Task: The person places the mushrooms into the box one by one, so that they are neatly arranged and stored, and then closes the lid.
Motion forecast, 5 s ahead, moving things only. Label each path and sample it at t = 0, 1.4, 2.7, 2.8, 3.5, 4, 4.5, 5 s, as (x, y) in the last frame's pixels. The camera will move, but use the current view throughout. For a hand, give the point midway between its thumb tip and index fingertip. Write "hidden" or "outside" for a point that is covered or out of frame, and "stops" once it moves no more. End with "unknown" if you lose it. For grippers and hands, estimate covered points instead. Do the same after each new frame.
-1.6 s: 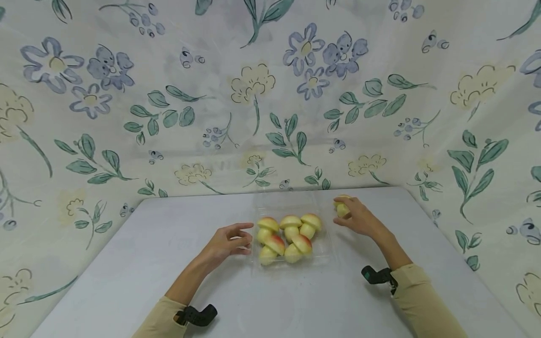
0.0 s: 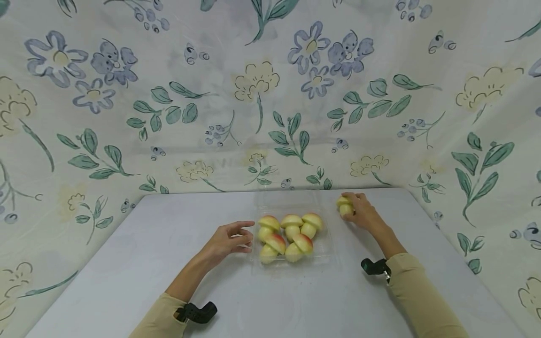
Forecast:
yellow toy mushroom with red-tinged cap: (345, 206) (336, 212) (321, 227) (319, 228) (315, 233) (317, 234) (314, 237) (314, 242)
right hand: (328, 204) (320, 212) (305, 228) (304, 230) (301, 234) (303, 234) (302, 237) (303, 239)

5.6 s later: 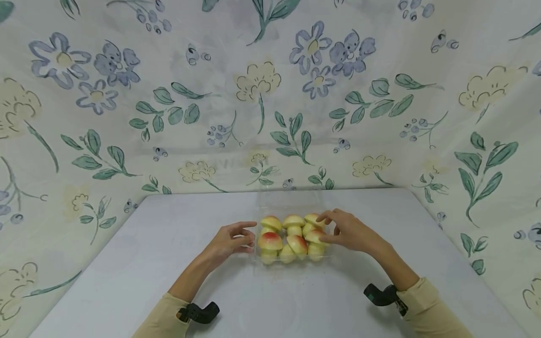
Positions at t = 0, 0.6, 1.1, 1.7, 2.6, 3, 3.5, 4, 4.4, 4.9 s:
clear plastic box with hinged lid: (293, 233) (293, 233) (293, 233) (293, 233) (293, 233) (293, 233) (292, 232) (290, 227) (288, 222) (289, 223)
right hand: (305, 231) (311, 222) (316, 217) (318, 207) (313, 203) (311, 201) (309, 192) (310, 184) (309, 182) (311, 187)

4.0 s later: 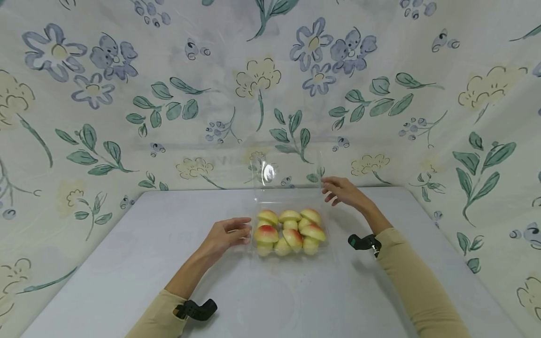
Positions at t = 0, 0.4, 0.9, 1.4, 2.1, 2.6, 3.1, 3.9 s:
left hand: (237, 225) (235, 222) (235, 223) (233, 221) (233, 220) (230, 216) (231, 214) (235, 223)
right hand: (309, 182) (308, 180) (309, 185) (311, 192) (314, 201) (314, 209) (313, 215) (312, 222)

